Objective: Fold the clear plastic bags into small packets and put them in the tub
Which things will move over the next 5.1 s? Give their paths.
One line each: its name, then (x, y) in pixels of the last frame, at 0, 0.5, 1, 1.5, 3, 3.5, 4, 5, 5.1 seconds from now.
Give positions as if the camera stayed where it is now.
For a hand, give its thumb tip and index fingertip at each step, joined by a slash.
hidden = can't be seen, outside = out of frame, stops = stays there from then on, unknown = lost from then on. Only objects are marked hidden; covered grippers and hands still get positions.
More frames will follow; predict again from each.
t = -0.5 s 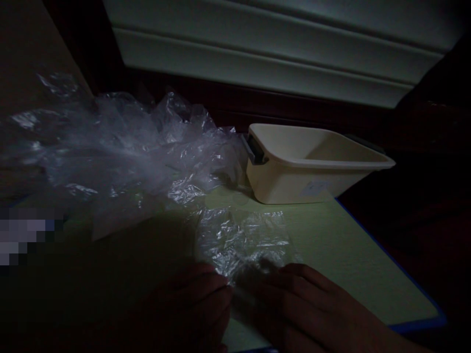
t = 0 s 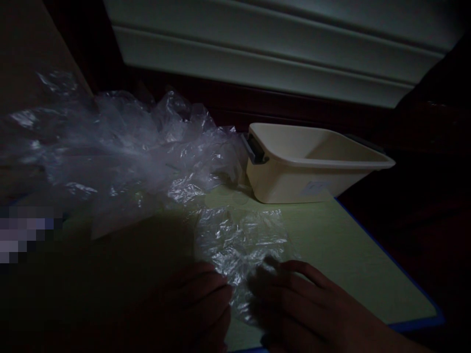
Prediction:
left hand: (219, 309)/(235, 315) (235, 326)/(231, 320) (223, 309)/(235, 313) (231, 321)/(237, 317) (230, 322)/(232, 314) unknown
right hand: (261, 336)/(248, 316) (265, 310)/(259, 320) (254, 287)/(259, 299) (279, 291)/(272, 289) unknown

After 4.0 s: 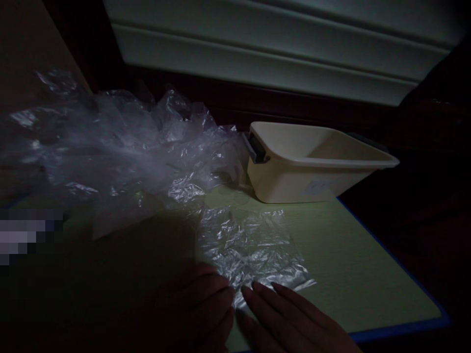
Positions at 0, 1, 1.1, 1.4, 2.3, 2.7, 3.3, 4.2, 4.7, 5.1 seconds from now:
clear plastic bag: (247, 270) (246, 269) (245, 269) (247, 274) (248, 280) (246, 282) stops
right hand: (265, 351)/(240, 321) (266, 332)/(242, 304) (273, 334)/(250, 307) (310, 330)/(283, 302) (307, 292)/(280, 270) (293, 271)/(270, 264) (264, 225)/(262, 229) (261, 221)/(264, 222) (268, 218)/(270, 221) (267, 219)/(274, 221)

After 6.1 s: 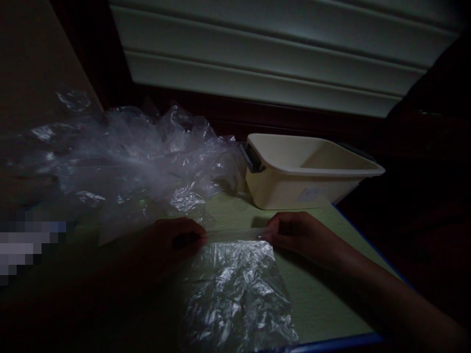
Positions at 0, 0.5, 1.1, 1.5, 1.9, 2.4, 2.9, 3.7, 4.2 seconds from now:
clear plastic bag: (237, 289) (236, 291) (237, 292) (237, 291) (235, 291) (233, 292) (236, 293) (236, 277) (234, 284)
left hand: (204, 238)/(203, 245) (201, 241)/(208, 249) (197, 239)/(206, 249) (184, 244)/(212, 239) (185, 250)/(210, 251) unknown
right hand: (262, 240)/(270, 241) (267, 244)/(267, 246) (270, 239)/(264, 248) (273, 245)/(257, 250) (276, 246)/(259, 249) (236, 249)/(221, 257) (280, 252)/(256, 250) (269, 229)/(271, 236) (264, 240)/(262, 225)

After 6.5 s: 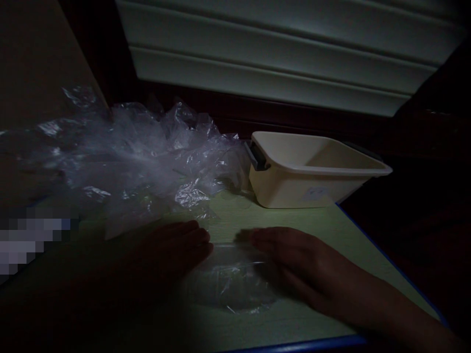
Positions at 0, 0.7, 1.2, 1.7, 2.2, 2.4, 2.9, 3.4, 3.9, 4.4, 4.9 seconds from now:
clear plastic bag: (232, 277) (233, 277) (230, 280) (217, 288) (231, 284) (232, 282) (229, 280) (226, 277) (224, 270) stops
right hand: (271, 271)/(242, 246) outside/(237, 274) outside/(240, 272) outside/(212, 261) (286, 341)/(260, 266) (277, 264)/(261, 249) (259, 257)/(262, 257) (265, 246)/(271, 256) (254, 277)/(243, 236) (255, 261)/(260, 265) (273, 261)/(255, 264)

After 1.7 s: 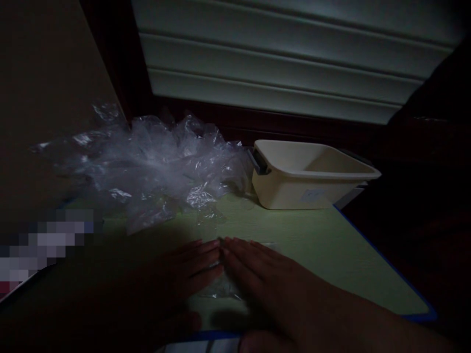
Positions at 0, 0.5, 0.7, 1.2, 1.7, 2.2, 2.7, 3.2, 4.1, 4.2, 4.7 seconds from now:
clear plastic bag: (227, 274) (239, 272) (239, 271) (236, 270) (234, 267) (232, 261) (232, 260) (233, 262) (220, 267) (219, 268) (207, 269)
left hand: (198, 319)/(225, 266) (195, 316)/(225, 273) (194, 312)/(224, 274) (192, 305)/(219, 267) (206, 268)/(208, 235) (206, 255)/(195, 265) (199, 253)/(201, 252) unknown
right hand: outside/(222, 252) (287, 319)/(263, 259) (279, 256)/(264, 244) (262, 252)/(265, 251) (268, 240)/(273, 248) (258, 266)/(248, 232) (259, 254)/(263, 258) (274, 254)/(259, 256) outside/(215, 269) outside/(215, 268) outside/(203, 265)

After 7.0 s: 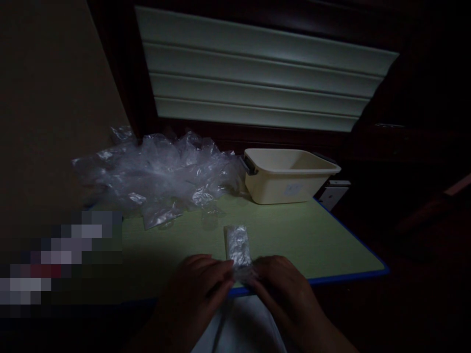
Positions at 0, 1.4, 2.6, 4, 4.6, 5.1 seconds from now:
clear plastic bag: (239, 258) (234, 253) (242, 274) (242, 276) (236, 278) (232, 268)
left hand: (224, 271)/(235, 266) (226, 269)/(238, 265) (227, 282)/(240, 294) (226, 261)/(237, 258) (231, 299)/(234, 289) (214, 281)/(220, 263)
right hand: (253, 281)/(246, 280) (242, 277)/(234, 260) (256, 285)/(247, 287) (248, 273)/(239, 278) (240, 265)/(233, 262) (234, 251)/(238, 257)

